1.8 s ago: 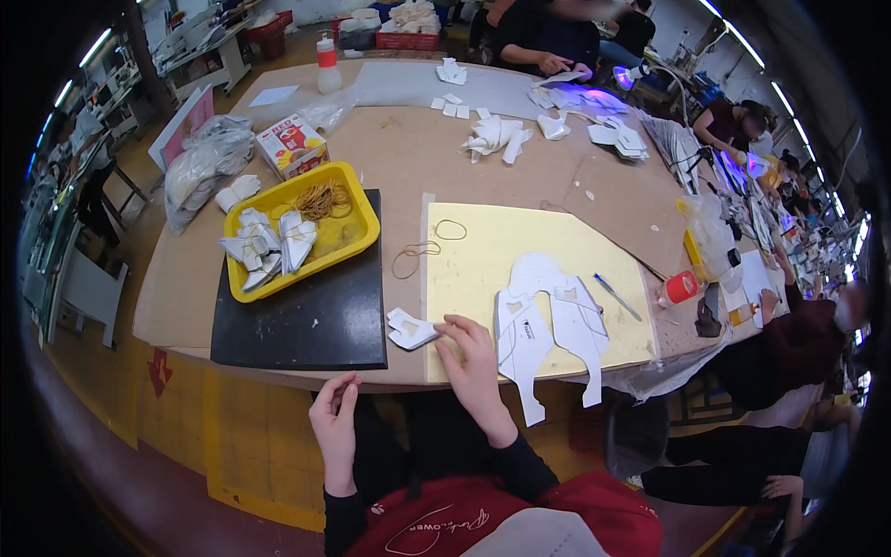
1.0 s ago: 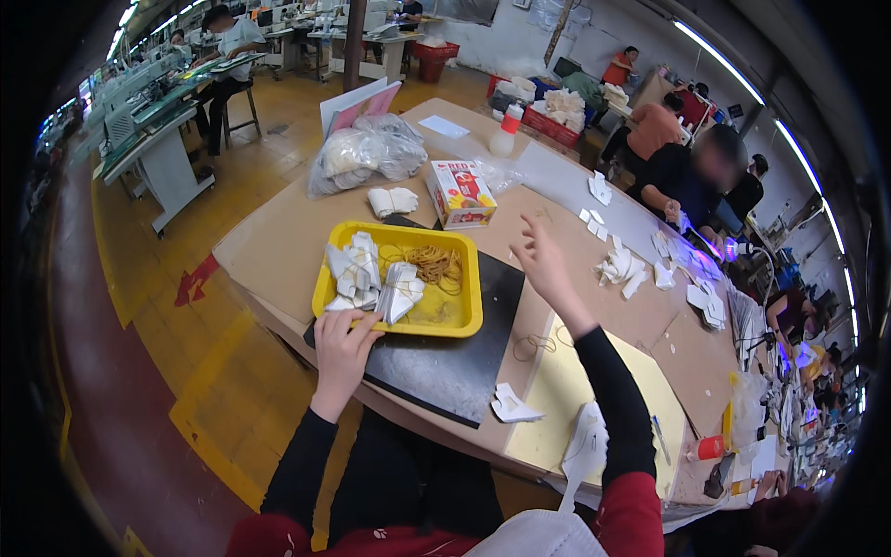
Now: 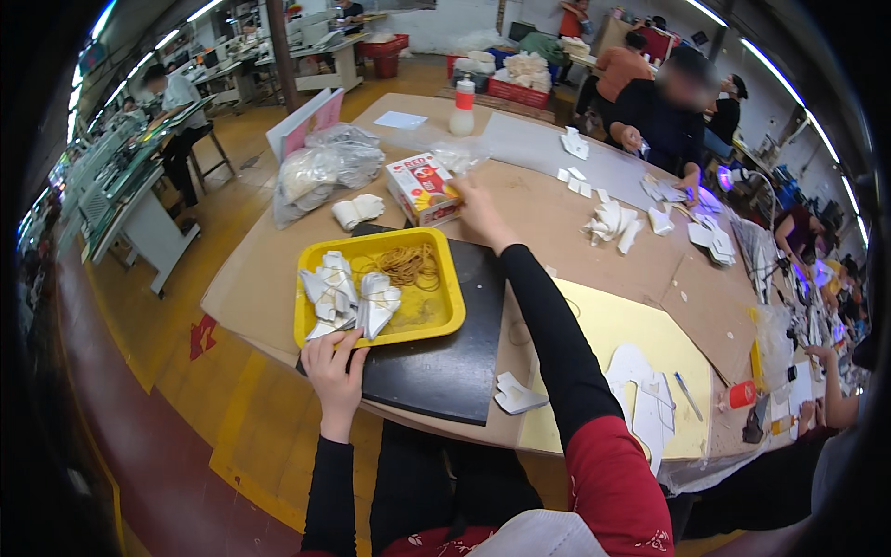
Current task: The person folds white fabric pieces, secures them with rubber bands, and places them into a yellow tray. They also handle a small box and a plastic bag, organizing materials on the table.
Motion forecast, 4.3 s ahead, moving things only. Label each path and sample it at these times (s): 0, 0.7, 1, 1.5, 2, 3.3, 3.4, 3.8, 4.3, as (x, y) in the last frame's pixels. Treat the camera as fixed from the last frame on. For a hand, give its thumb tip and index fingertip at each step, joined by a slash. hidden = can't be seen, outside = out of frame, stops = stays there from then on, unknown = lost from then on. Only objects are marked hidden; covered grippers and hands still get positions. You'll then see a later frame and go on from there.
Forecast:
red and white cardboard box: (425, 189) (435, 196) (526, 241) (567, 257) (560, 258) (579, 271) (581, 267) (584, 266) (583, 259)
bundle of grey-backed white fabric pieces: hidden hidden hidden hidden hidden (573, 288) (573, 288) (582, 274) (563, 260)
left hand: (359, 351)/(352, 335) (372, 370)/(349, 349) (524, 331)/(524, 287) (532, 285)/(553, 266) (531, 290)/(546, 254) (535, 300)/(541, 291) (534, 300)/(541, 292) (541, 298)/(546, 284) (538, 263)/(539, 255)
right hand: (451, 204)/(440, 180) (474, 198)/(480, 201) (555, 259)/(566, 263) (549, 305)/(569, 259) (566, 297)/(565, 263) (636, 247)/(649, 226) (600, 271)/(604, 249) (591, 282)/(588, 268) (578, 278)/(582, 264)

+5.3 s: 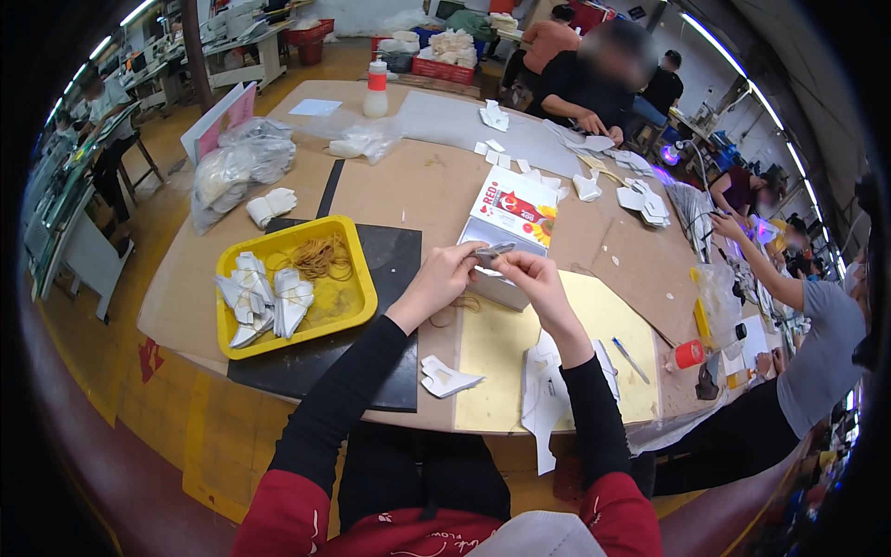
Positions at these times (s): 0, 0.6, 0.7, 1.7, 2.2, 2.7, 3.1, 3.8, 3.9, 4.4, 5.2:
bundle of grey-backed white fabric pieces: (491, 253) (449, 207) (486, 254) (472, 235) (497, 264) (484, 250) (511, 230) (497, 235) (496, 242) (492, 244) (500, 249)
tan rubber band: (487, 255) hidden hidden (564, 300) (574, 312) stops
left hand: (475, 259)/(487, 246) (446, 238)/(461, 216) (465, 257)/(479, 243) (464, 252)/(467, 233) (488, 277)/(497, 265) (465, 258)/(477, 247) (500, 238)/(506, 236) (493, 242)/(496, 231) (492, 239)/(496, 231) (493, 240)/(492, 241) (487, 236)/(495, 231)
right hand: (508, 261)/(499, 262) (545, 247)/(534, 248) (558, 240)/(546, 241) (556, 293)/(564, 278) (498, 271)/(506, 253) (534, 268)/(528, 266) (561, 261)/(563, 253) (575, 267)/(571, 269) (583, 270)/(580, 270) (618, 282)/(621, 287) (574, 270)/(565, 265)

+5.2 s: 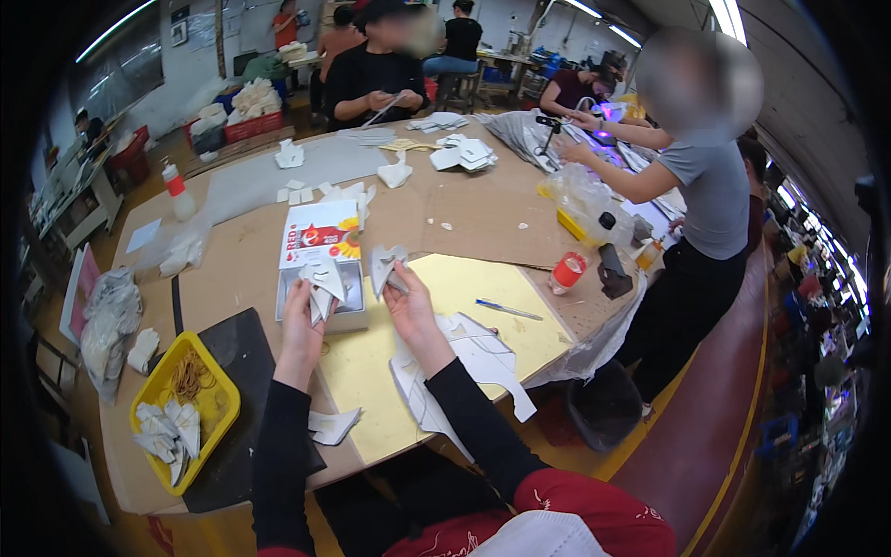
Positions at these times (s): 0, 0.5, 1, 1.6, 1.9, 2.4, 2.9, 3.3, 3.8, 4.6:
bundle of grey-backed white fabric pieces: (322, 285) (328, 279) (338, 278) (330, 298) (328, 287) (299, 286) (319, 282) (340, 292) (353, 289) (336, 287)
tan rubber band: (413, 305) (413, 305) (413, 305) (413, 305) (413, 305) (414, 305) (385, 294) (349, 291) (359, 288) (359, 284)
left hand: (302, 282)/(311, 272) (276, 277)/(310, 263) (293, 280)/(310, 265) (320, 288)/(321, 276) (323, 283)/(328, 271) (300, 275)/(308, 264) (325, 278)/(330, 271) (352, 301)/(342, 277) (358, 306)/(350, 281) (342, 291)/(342, 288)
right hand: (402, 263)/(394, 262) (420, 255)/(384, 246) (379, 267)/(374, 247) (364, 282)/(366, 272) (350, 301)/(350, 272) (412, 298)/(421, 300) (396, 272)/(398, 280) (352, 298)/(356, 262) (350, 297)/(361, 265) (370, 282)/(376, 254)

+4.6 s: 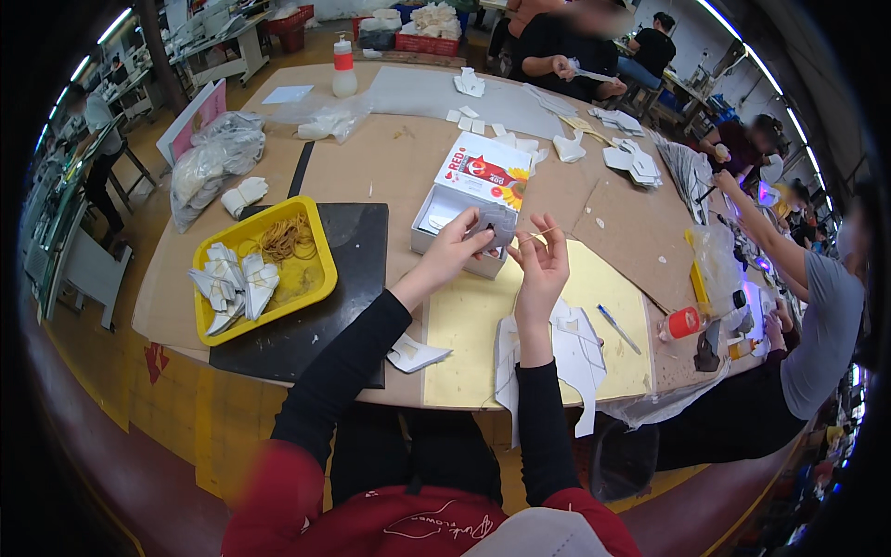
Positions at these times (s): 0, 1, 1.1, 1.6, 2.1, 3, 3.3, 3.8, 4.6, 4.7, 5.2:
bundle of grey-backed white fabric pieces: (494, 227) (495, 215) (502, 223) (488, 253) (460, 228) stops
small stack of white fabric pieces: (415, 354) (415, 354) (415, 354) (415, 354) (415, 354) (457, 353) (470, 311) (464, 308) (474, 278) (468, 270) (465, 261)
left hand: (493, 232)/(491, 229) (480, 216)/(490, 210) (489, 226)/(496, 218) (490, 251)/(497, 242) (443, 220)/(458, 216) (449, 353)/(453, 343) (458, 309)/(465, 300) (451, 306)/(460, 289) (458, 280)/(462, 262) (452, 273)/(455, 256) (444, 263)/(444, 247)
right hand: (525, 239)/(541, 215) (564, 242)/(560, 217) (549, 234)/(553, 211) (493, 253)/(505, 232) (526, 238)/(546, 221) (526, 247)/(523, 239) (516, 239)/(528, 226) (479, 251)/(495, 220) (476, 455)/(502, 435) (481, 453)/(508, 435) (490, 451)/(521, 433)

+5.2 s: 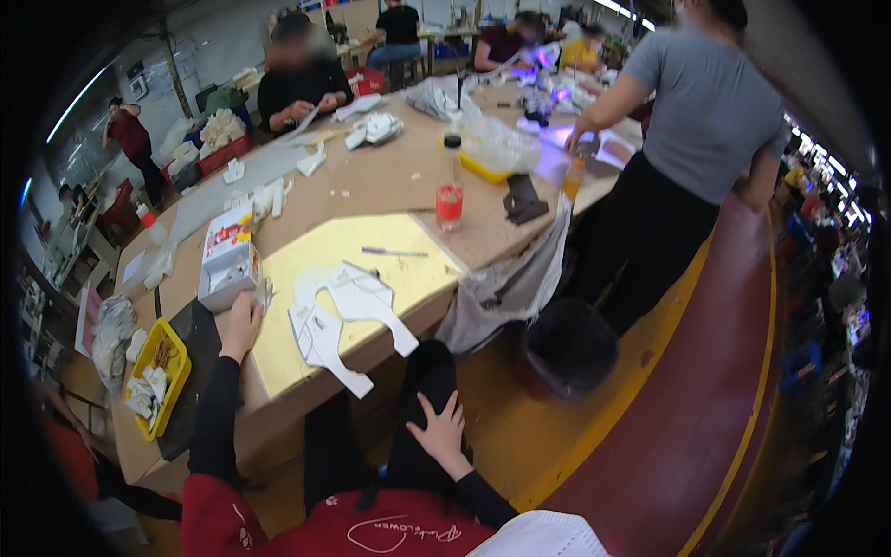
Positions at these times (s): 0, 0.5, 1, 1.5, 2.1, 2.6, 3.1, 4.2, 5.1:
small stack of white fabric pieces: (263, 294) (260, 304) (277, 303) (277, 297) (287, 299) (290, 296) (299, 290) (298, 293) (280, 297)
brown cardboard sheet: (386, 181) (386, 181) (386, 181) (386, 181) (382, 158) (379, 182) stops
left hand: (259, 306)/(253, 296) (256, 310)/(250, 305) (271, 307)/(268, 301) (279, 304)/(278, 305) (286, 305)/(288, 309) (288, 300)/(291, 302) (296, 298)/(296, 292) (293, 300)/(295, 295) (276, 302)/(279, 305)
right hand: (410, 422)/(422, 391) (427, 427)/(443, 399) (448, 427)/(467, 402) (442, 253)/(442, 243) (437, 143)/(432, 146) (404, 208)/(399, 219) (262, 257)/(261, 249) (247, 245)/(246, 238) (510, 227)/(529, 213)

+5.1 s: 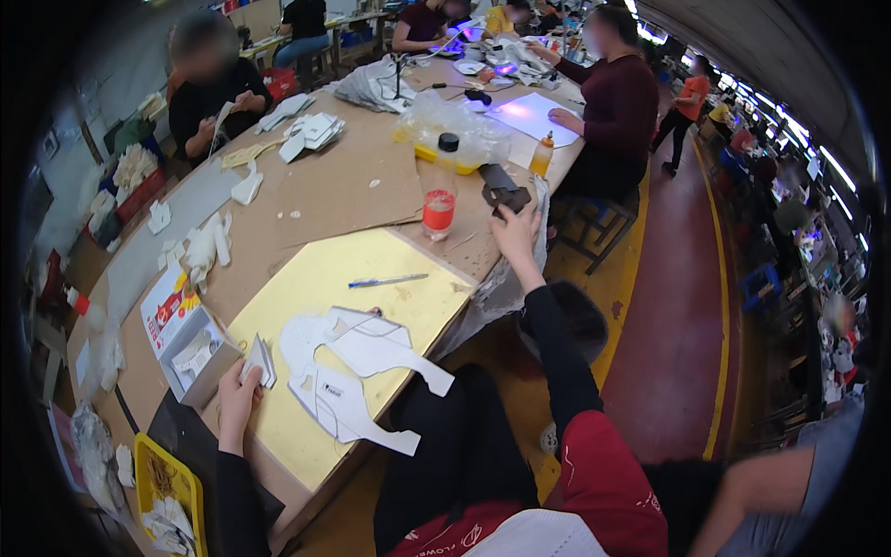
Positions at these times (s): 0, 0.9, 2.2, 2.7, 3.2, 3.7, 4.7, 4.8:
yellow plastic tray: (170, 499) (170, 499) (134, 514) (156, 518) (181, 490) (182, 502) stops
left hand: (257, 370)/(259, 371) (250, 386)/(249, 379) (157, 540)/(138, 531) (184, 532)/(168, 523) (237, 482)/(216, 469) (324, 377)/(321, 363) (264, 387)/(248, 370) (265, 383)/(254, 365)
right hand: (489, 221)/(505, 203) (462, 372)/(478, 363) (475, 349)/(481, 348) (474, 346)/(476, 347) (476, 361)/(471, 354) (465, 382)/(470, 358) (449, 371)/(460, 369) (452, 370)/(463, 368)

